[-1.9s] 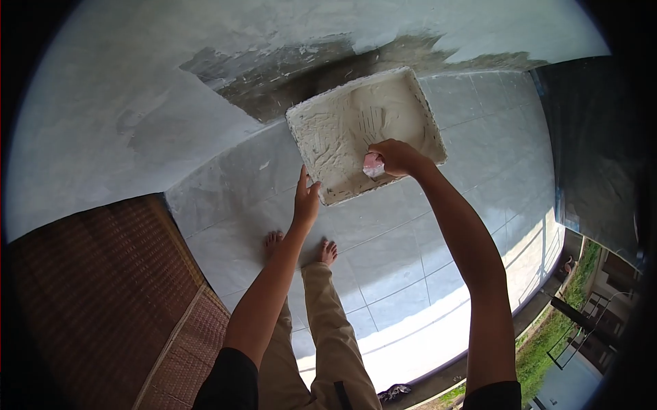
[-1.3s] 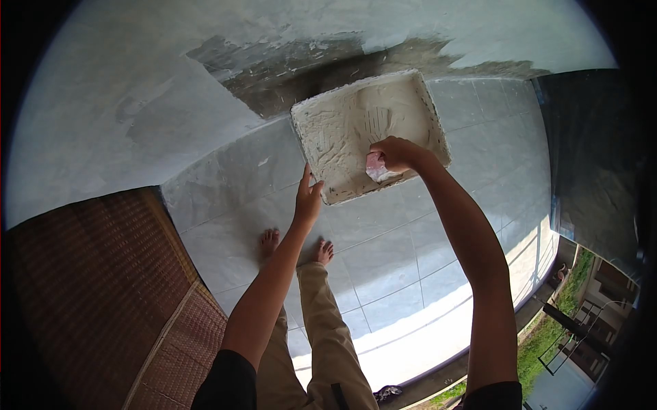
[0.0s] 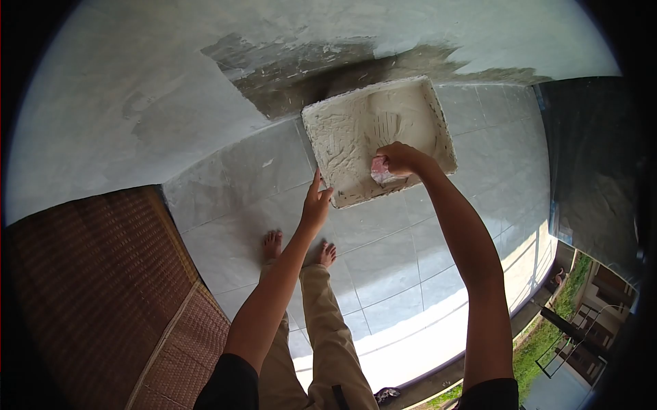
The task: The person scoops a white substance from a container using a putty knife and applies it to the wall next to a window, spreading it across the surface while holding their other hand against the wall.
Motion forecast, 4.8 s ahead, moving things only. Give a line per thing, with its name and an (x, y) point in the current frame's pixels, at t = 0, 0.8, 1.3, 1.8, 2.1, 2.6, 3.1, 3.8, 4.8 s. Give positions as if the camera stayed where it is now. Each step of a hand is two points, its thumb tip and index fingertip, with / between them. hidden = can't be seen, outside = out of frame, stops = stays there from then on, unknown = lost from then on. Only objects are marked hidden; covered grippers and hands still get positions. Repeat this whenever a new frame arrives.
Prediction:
red plastic putty scraper: (383, 169) (374, 173) (377, 173) (398, 164) (422, 158) hidden hidden hidden hidden
left hand: (331, 188)/(316, 168) (332, 188)/(317, 168) (330, 187)/(317, 168) (330, 192)/(317, 171) (322, 170)/(319, 151) unknown
right hand: (389, 164)/(381, 160) (379, 169)/(371, 165) (379, 169)/(370, 164) (396, 159)/(389, 154) (432, 150)/(418, 139) unknown

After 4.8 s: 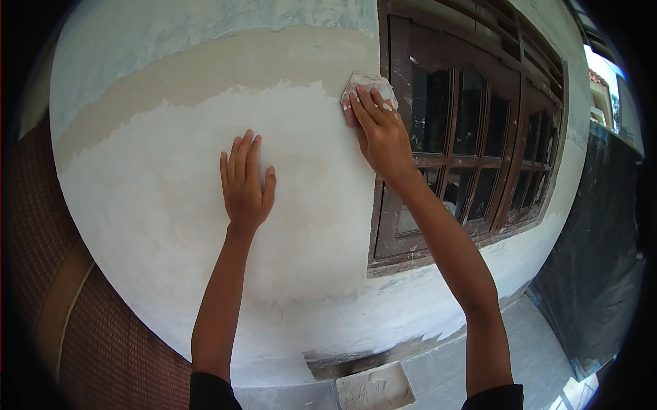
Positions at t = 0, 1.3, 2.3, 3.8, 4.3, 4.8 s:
red plastic putty scraper: (368, 97) (398, 84) (408, 86) (391, 65) (399, 72) (411, 79)
right hand: (363, 121)/(355, 96) (409, 76)/(418, 66) (417, 76)/(425, 65) (393, 56)/(392, 40) (405, 62)/(409, 48) (415, 70)/(420, 58)

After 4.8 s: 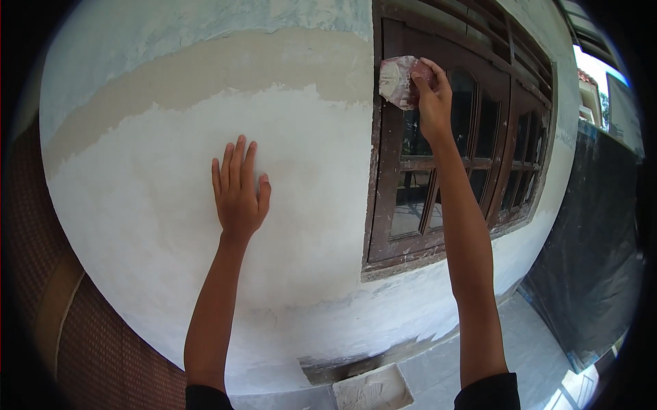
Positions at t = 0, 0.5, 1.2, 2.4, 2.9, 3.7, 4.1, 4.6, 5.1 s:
red plastic putty scraper: (404, 82) (390, 88) (398, 71) (379, 81) (381, 79) (373, 75) (385, 64) (385, 74) (388, 44)
right hand: (409, 74)/(414, 61) (398, 75)/(398, 60) (402, 61)/(398, 47) (388, 68)/(390, 53) (385, 65)/(382, 48) (377, 60)/(370, 43) (388, 54)/(384, 38) (388, 60)/(381, 44) (392, 33)/(386, 18)

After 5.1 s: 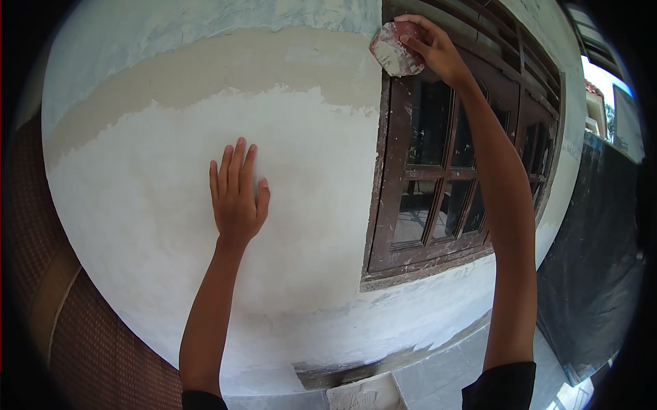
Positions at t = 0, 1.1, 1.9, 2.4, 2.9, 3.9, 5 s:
red plastic putty scraper: (397, 48) (379, 83) (397, 81) (378, 100) (397, 103) (401, 106) (395, 102)
right hand: (402, 36)/(396, 21) (378, 70)/(368, 54) (405, 69)/(409, 53) (392, 89)/(398, 73) (405, 93)/(412, 80) stops

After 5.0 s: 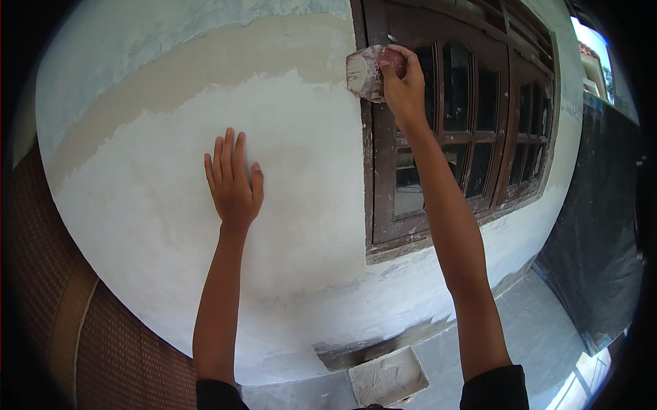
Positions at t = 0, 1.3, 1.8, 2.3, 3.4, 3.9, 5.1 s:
red plastic putty scraper: (374, 73) (374, 73) (371, 70) (382, 59) (376, 46) (376, 68) (383, 78)
right hand: (385, 63)/(391, 50) (385, 65)/(391, 51) (379, 62)/(385, 47) (389, 49)/(396, 37) (389, 37)/(396, 25) (388, 59)/(394, 45) (388, 67)/(396, 55)

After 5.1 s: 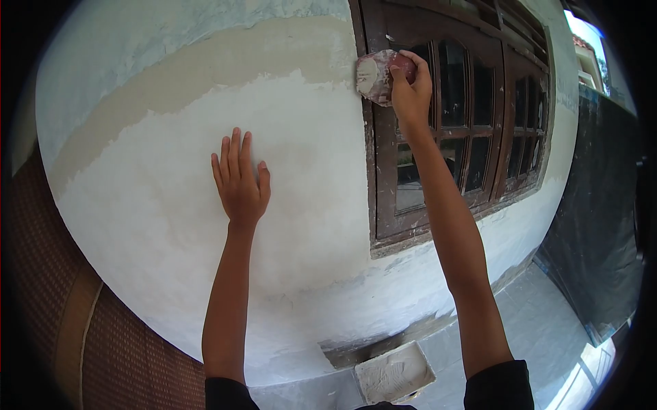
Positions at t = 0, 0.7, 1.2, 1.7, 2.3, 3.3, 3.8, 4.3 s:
red plastic putty scraper: (383, 77) (381, 75) (357, 65) (366, 58) (389, 58) (424, 196) (429, 322) (411, 380)
left hand: (257, 164)/(248, 134) (257, 163)/(248, 135) (257, 164)/(249, 135) (256, 164)/(249, 135) (257, 164)/(248, 135) (295, 215)/(294, 192) (346, 333)/(348, 325) (357, 393)/(356, 387)
right hand: (388, 66)/(395, 54) (389, 65)/(397, 53) (374, 53)/(379, 39) (378, 50)/(382, 36) (393, 48)/(398, 36) (437, 192)/(435, 183) (437, 319)/(437, 314) (414, 377)/(416, 373)

